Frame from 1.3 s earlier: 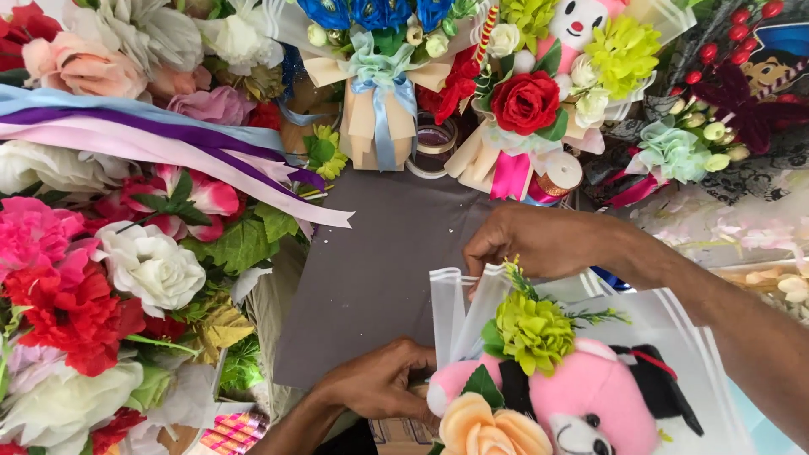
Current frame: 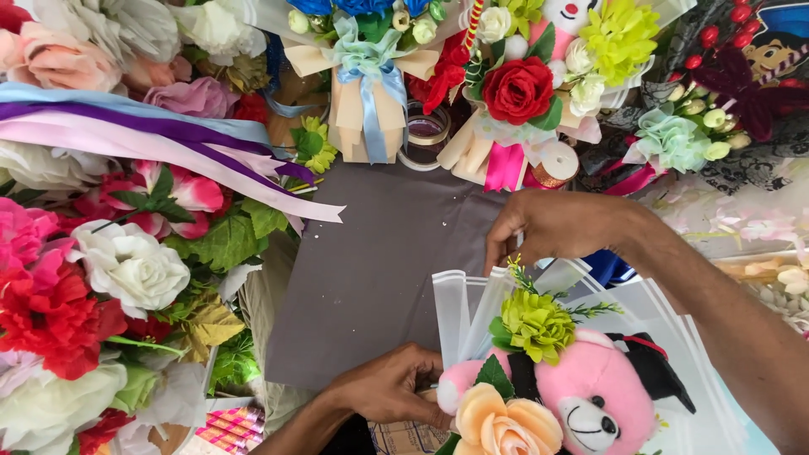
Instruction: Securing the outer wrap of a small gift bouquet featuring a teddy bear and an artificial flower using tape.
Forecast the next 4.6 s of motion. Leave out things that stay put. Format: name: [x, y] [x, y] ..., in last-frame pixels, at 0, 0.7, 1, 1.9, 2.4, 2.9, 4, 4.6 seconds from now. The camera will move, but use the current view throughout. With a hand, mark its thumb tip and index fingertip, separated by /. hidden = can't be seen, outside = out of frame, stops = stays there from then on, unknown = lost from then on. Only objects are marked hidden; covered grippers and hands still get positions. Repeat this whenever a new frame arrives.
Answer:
pink teddy bear bouquet with peach rose and white wrap: [556, 385] [582, 416] [582, 412] [563, 369] [568, 362] [464, 235] [483, 238] [492, 201]
left hand: [457, 429]/[472, 403] [481, 451]/[492, 423] [485, 447]/[495, 421] [488, 409]/[446, 390] [494, 405]/[493, 378] [438, 324]/[432, 341] [465, 324]/[460, 324] [457, 285]/[450, 259]
right hand: [525, 260]/[493, 277] [472, 309]/[459, 314] [469, 288]/[453, 298] [456, 290]/[461, 257] [451, 277]/[447, 241] [776, 382]/[773, 375] [472, 338]/[480, 323] [482, 307]/[485, 277]

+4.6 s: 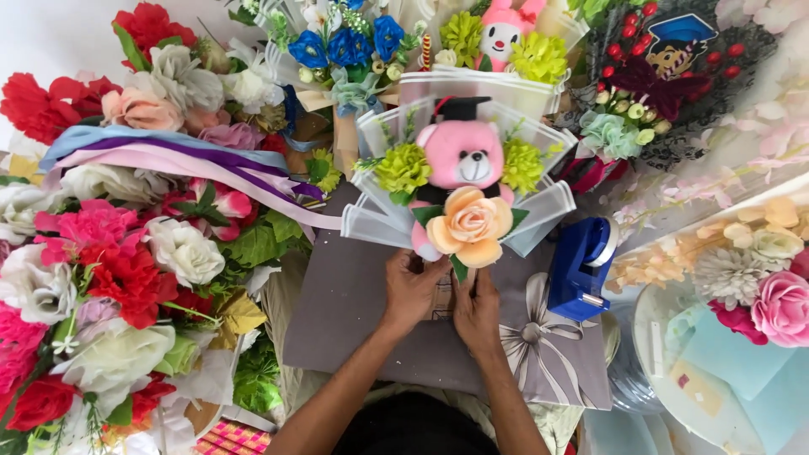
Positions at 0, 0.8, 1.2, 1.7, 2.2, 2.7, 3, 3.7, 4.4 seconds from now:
left hand: [446, 264]/[438, 243] [446, 265]/[434, 243] [449, 260]/[437, 240] [448, 259]/[438, 241] [448, 259]/[438, 241] [447, 262]/[438, 244] [447, 267]/[438, 248] [451, 273]/[447, 258] [458, 266]/[447, 239]
right hand: [467, 278]/[467, 253] [460, 274]/[459, 261] [460, 273]/[463, 257] [461, 275]/[462, 259] [460, 276]/[462, 259] [462, 277]/[466, 259] [464, 281]/[467, 262] [469, 280]/[465, 286] [463, 281]/[465, 276]

